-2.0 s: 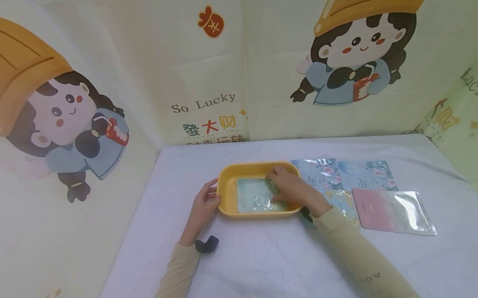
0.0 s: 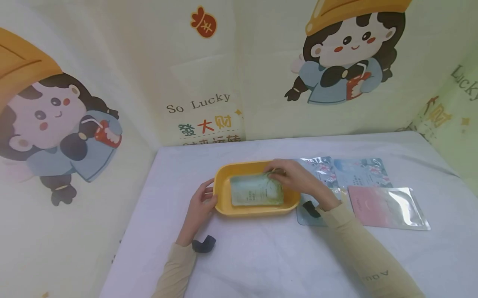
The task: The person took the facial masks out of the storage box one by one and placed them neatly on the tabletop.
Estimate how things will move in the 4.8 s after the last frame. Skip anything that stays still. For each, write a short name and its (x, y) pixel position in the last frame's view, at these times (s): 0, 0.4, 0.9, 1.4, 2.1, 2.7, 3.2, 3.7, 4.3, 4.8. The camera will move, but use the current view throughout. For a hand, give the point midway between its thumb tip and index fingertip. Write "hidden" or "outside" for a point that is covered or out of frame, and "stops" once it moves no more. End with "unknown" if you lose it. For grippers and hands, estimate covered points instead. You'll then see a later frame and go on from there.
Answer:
green facial mask packet: (256, 190) (261, 185) (278, 177) (294, 176) (308, 186) (322, 205) (327, 223) (328, 236) (328, 244) (328, 245)
right hand: (267, 177) (274, 172) (294, 165) (313, 163) (328, 174) (338, 191) (341, 207) (340, 219) (336, 228) (333, 230)

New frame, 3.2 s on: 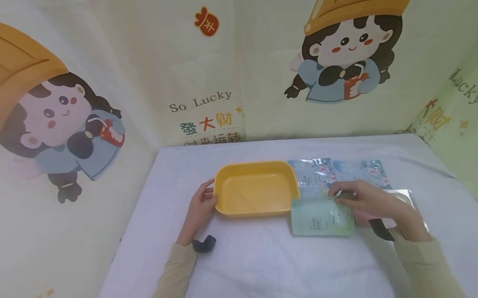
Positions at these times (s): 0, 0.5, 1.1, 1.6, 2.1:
green facial mask packet: (322, 218) (322, 230) (322, 238) stops
right hand: (336, 202) (335, 214) (330, 223) (327, 224) (327, 217)

